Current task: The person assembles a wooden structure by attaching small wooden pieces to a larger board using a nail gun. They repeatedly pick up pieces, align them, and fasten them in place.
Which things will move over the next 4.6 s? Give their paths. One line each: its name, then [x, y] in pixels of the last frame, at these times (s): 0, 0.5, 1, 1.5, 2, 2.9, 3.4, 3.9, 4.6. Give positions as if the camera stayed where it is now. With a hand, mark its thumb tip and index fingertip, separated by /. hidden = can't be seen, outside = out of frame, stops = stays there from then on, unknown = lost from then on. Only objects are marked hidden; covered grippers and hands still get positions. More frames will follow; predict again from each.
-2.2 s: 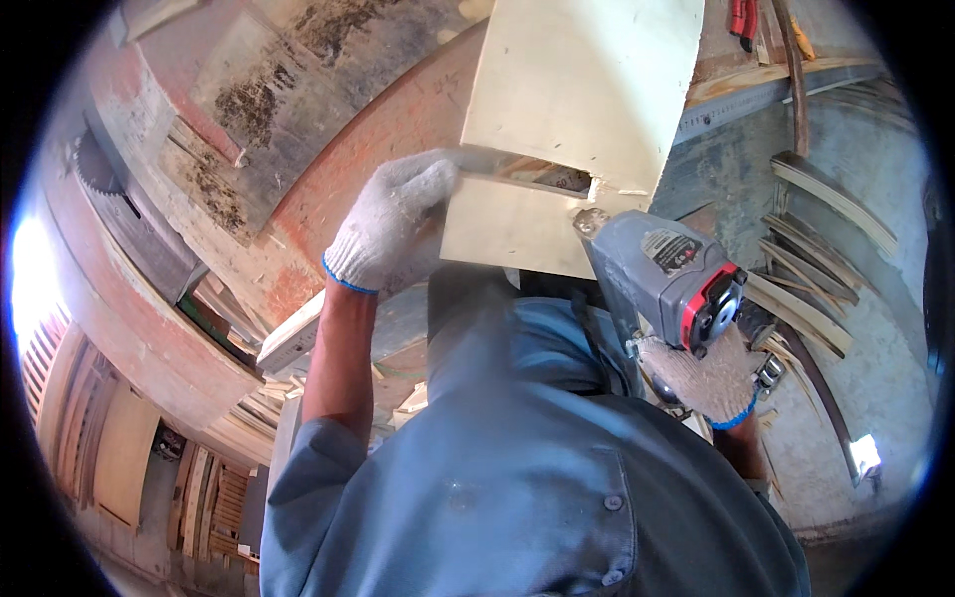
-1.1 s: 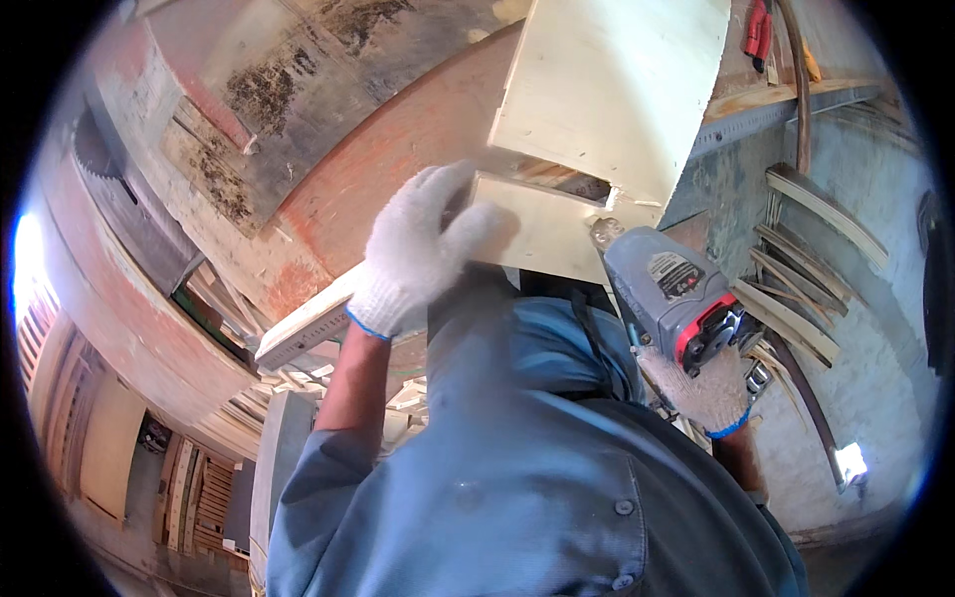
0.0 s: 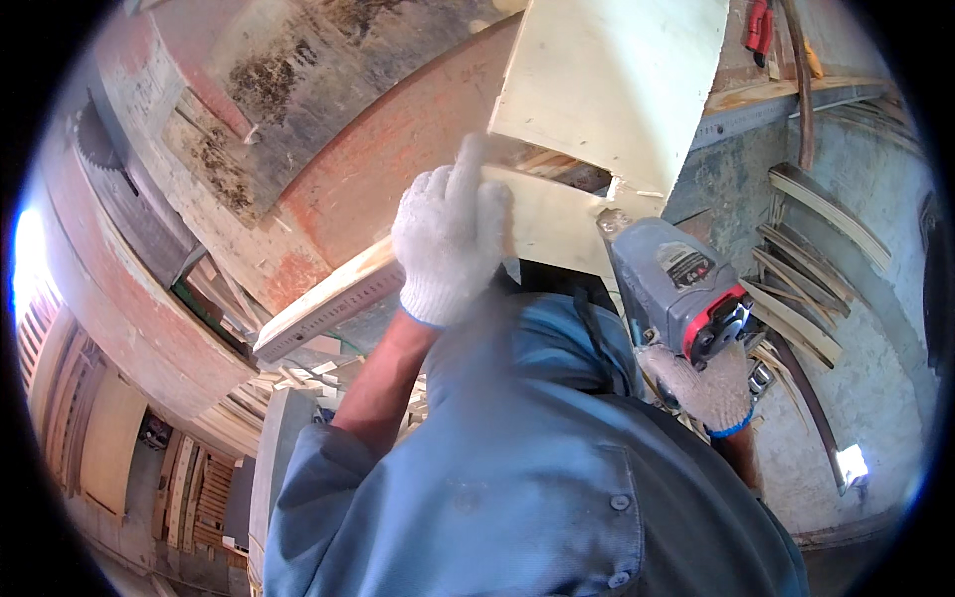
gray and red pneumatic nail gun: [676, 287] [694, 300] [700, 311] [680, 306] [685, 281] [693, 310] [662, 312] [658, 294] [676, 258]
slotted plywood panel assembly: [609, 97] [601, 100] [597, 101] [606, 98] [603, 98] [601, 100] [600, 99] [607, 90] [649, 82]
left hand: [485, 191]/[475, 136] [481, 185]/[468, 139] [483, 192]/[461, 136] [477, 200]/[477, 155] [469, 196]/[470, 160] [465, 196]/[465, 164] [466, 197]/[464, 161] [477, 187]/[472, 152] [529, 181]/[521, 152]
right hand: [647, 356]/[659, 330] [678, 344]/[680, 337] [667, 373]/[672, 353] [639, 374]/[652, 338] [634, 358]/[651, 320] [639, 379]/[647, 357] [633, 401]/[637, 341] [633, 356]/[643, 327] [659, 342]/[664, 286]

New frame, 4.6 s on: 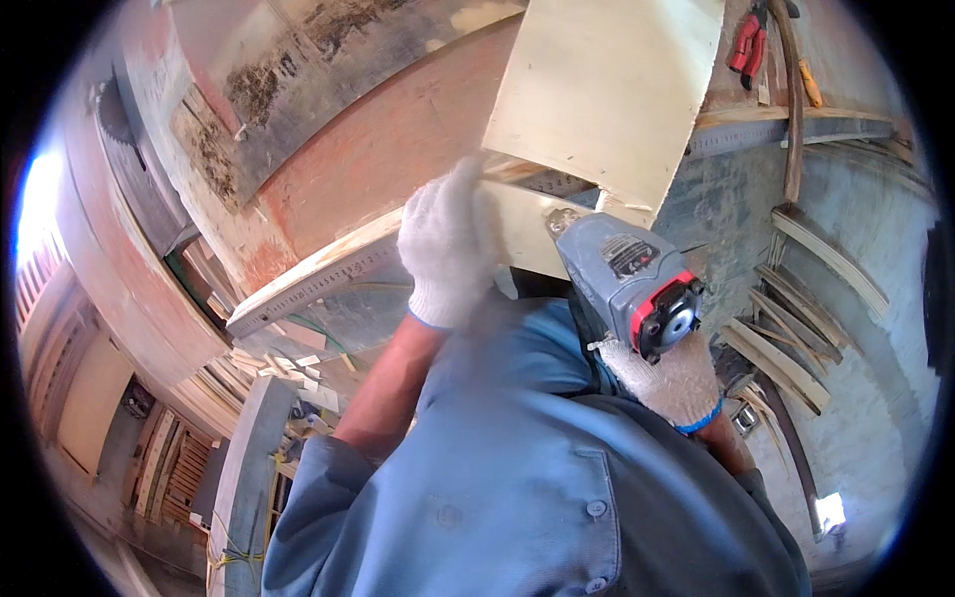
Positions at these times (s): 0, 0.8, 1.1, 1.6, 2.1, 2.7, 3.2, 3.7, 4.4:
gray and red pneumatic nail gun: [624, 281] [607, 289] [588, 287] [596, 292] [629, 272] [644, 267] [636, 268] [640, 273] [646, 265]
slotted plywood panel assembly: [600, 97] [595, 70] stops
long wooden strip: hidden hidden hidden hidden hidden outside outside outside [367, 98]
left hand: [478, 193]/[473, 165] [392, 191]/[390, 171] [404, 195]/[405, 171] [415, 199]/[416, 178] [479, 248]/[463, 172] [502, 211]/[487, 132] outside [257, 8]/[281, 4] [311, 109]/[325, 105]
right hand: [595, 365]/[608, 309] [573, 348]/[581, 343] [551, 349]/[568, 341] [554, 357]/[582, 328] [593, 323]/[599, 296] [620, 310]/[626, 286] [602, 303]/[613, 278] [603, 308]/[616, 282] [612, 305]/[628, 277]

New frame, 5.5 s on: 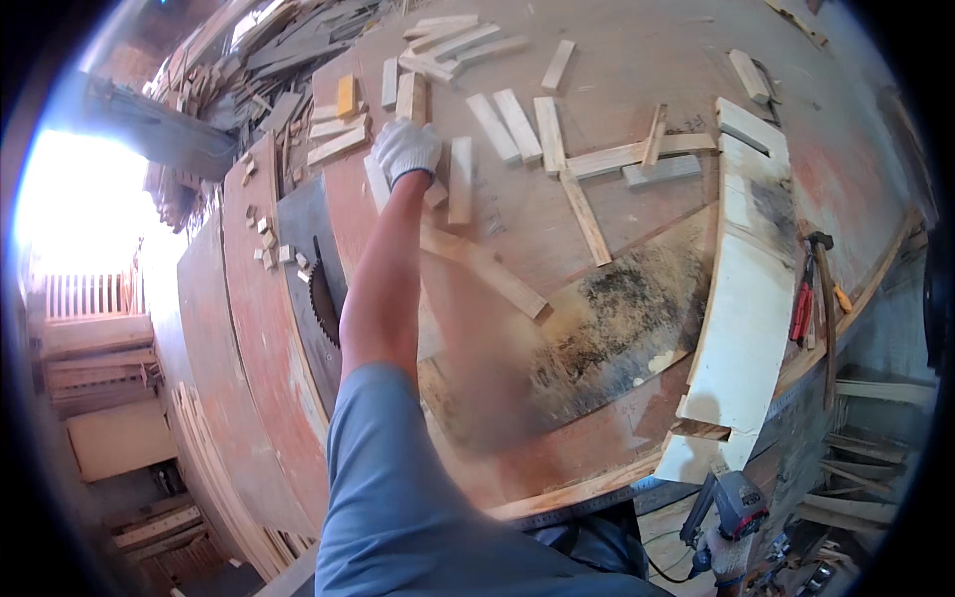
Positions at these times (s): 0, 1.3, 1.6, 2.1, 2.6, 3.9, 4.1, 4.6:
gray and red pneumatic nail gun: [731, 510] [731, 500] [754, 510] [752, 520] [740, 517] [751, 498] [751, 494] [738, 493]
short wooden block: [418, 100] hidden [566, 412] [566, 413] [586, 422] [619, 437] [620, 423] [640, 449]
left hand: [427, 127]/[407, 131] [557, 205]/[550, 210] [528, 412]/[527, 392] [538, 413]/[541, 395] [572, 421]/[576, 404] [603, 427]/[605, 412] [606, 415]/[608, 399] [612, 428]/[618, 414]
right hand: [707, 532]/[709, 526] [708, 515]/[713, 522] [732, 528]/[736, 514] [736, 535]/[732, 535] [727, 533]/[728, 519] [745, 514]/[735, 500] [746, 510]/[734, 498] [743, 507]/[719, 500]

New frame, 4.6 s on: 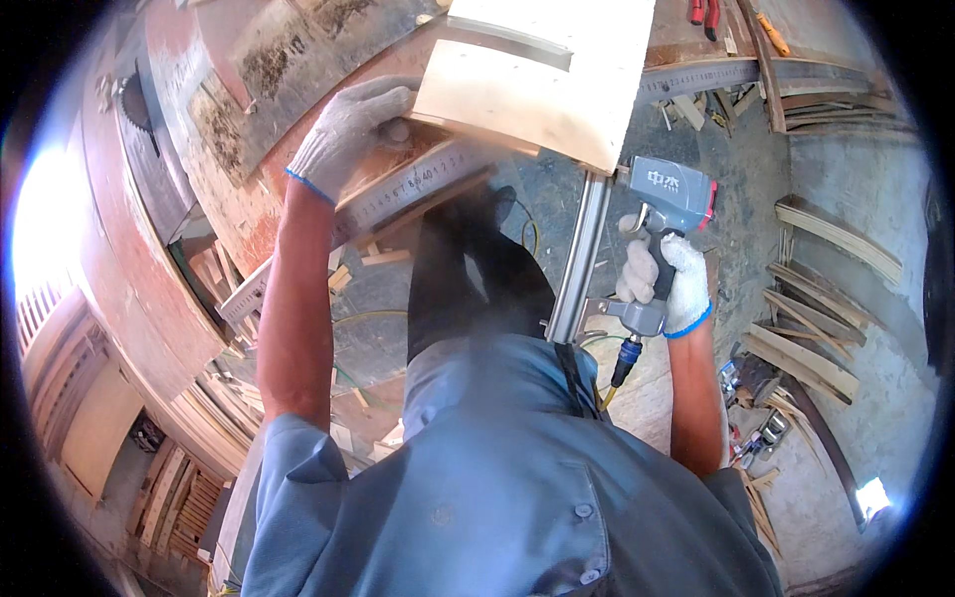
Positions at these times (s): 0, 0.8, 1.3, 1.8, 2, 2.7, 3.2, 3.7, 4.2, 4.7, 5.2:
gray and red pneumatic nail gun: [657, 213] [661, 212] [664, 211] [670, 207] [704, 217] [670, 194] [661, 187] [662, 188] [673, 212] [635, 237] [675, 212]
slotted plywood panel assembly: [549, 37] [549, 31] [549, 29] [547, 44] [559, 41] [567, 28] stops
left hand: [404, 95]/[422, 88] [418, 124]/[425, 81] [429, 120]/[443, 93] [421, 120]/[434, 91] [424, 120]/[435, 89] [430, 118]/[440, 83] [430, 120]/[443, 88] stops

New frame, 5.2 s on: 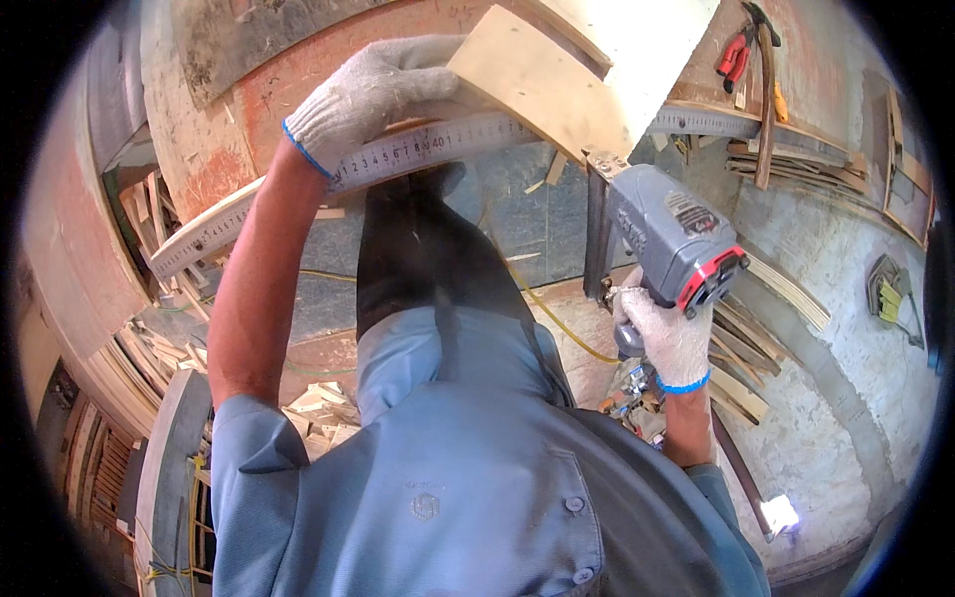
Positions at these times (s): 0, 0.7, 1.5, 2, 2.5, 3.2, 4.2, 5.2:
gray and red pneumatic nail gun: [667, 239] [669, 231] [674, 235] [675, 231] [675, 231] [672, 233] [636, 205] [607, 220]
slotted plywood panel assembly: [612, 37] [618, 25] [618, 24] [618, 24] [616, 24] [625, 30] [643, 31] [643, 31]
left hand: [467, 82]/[477, 56] [468, 81]/[481, 56] [459, 63]/[479, 60] [464, 61]/[479, 60] [461, 67]/[477, 59] [492, 83]/[472, 99] [468, 61]/[478, 81] [453, 56]/[475, 78]
right hand: [627, 294]/[631, 284] [630, 280]/[631, 282] [632, 290]/[638, 279] [638, 288]/[639, 286] [641, 289]/[643, 287] [632, 286]/[636, 268] [596, 272]/[602, 257] [561, 269]/[577, 250]

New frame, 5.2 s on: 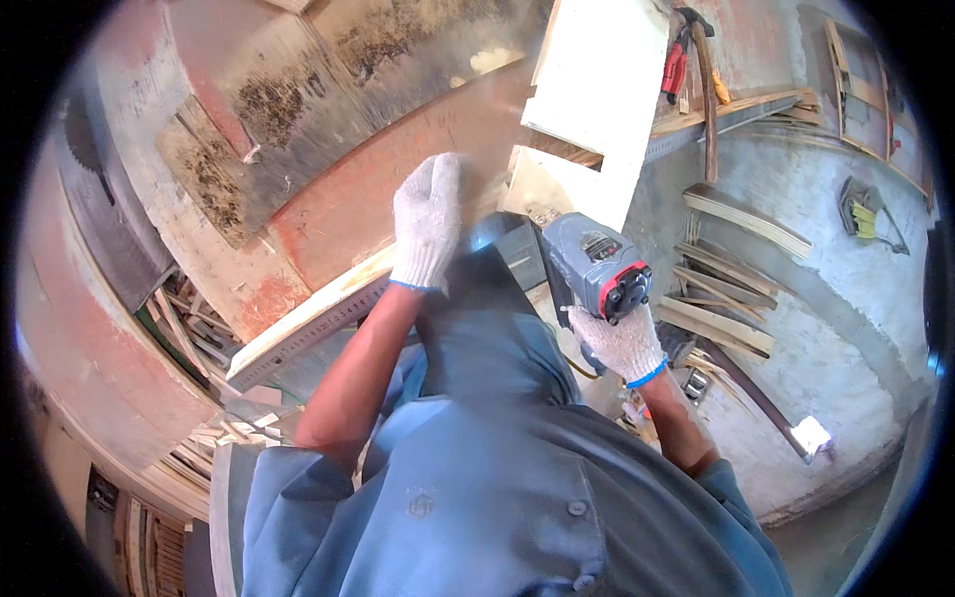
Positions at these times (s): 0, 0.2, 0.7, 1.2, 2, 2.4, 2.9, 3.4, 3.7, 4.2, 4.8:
gray and red pneumatic nail gun: [592, 269] [600, 253] [745, 120] [713, 64] [724, 57] stops
slotted plywood panel assembly: [594, 82] [594, 82] [593, 66] [546, 3] [446, 36] [455, 30] [448, 37] [433, 58] [427, 31] [440, 83] [417, 27]
left hand: [449, 160]/[467, 168] [459, 163]/[468, 174] [505, 205]/[487, 203] [365, 160]/[370, 140] [200, 211]/[211, 200] [183, 184]/[190, 188] [155, 171]/[154, 188] [99, 265]/[130, 231] [70, 281]/[94, 233] [199, 286]/[204, 271] [191, 194]/[170, 191]
right hand: [567, 311]/[574, 289] [585, 298]/[585, 279] [738, 141]/[743, 136] [708, 73]/[713, 75] outside outside outside/[631, 6] outside/[639, 1] outside [655, 35]/[642, 40] [645, 15]/[637, 12]

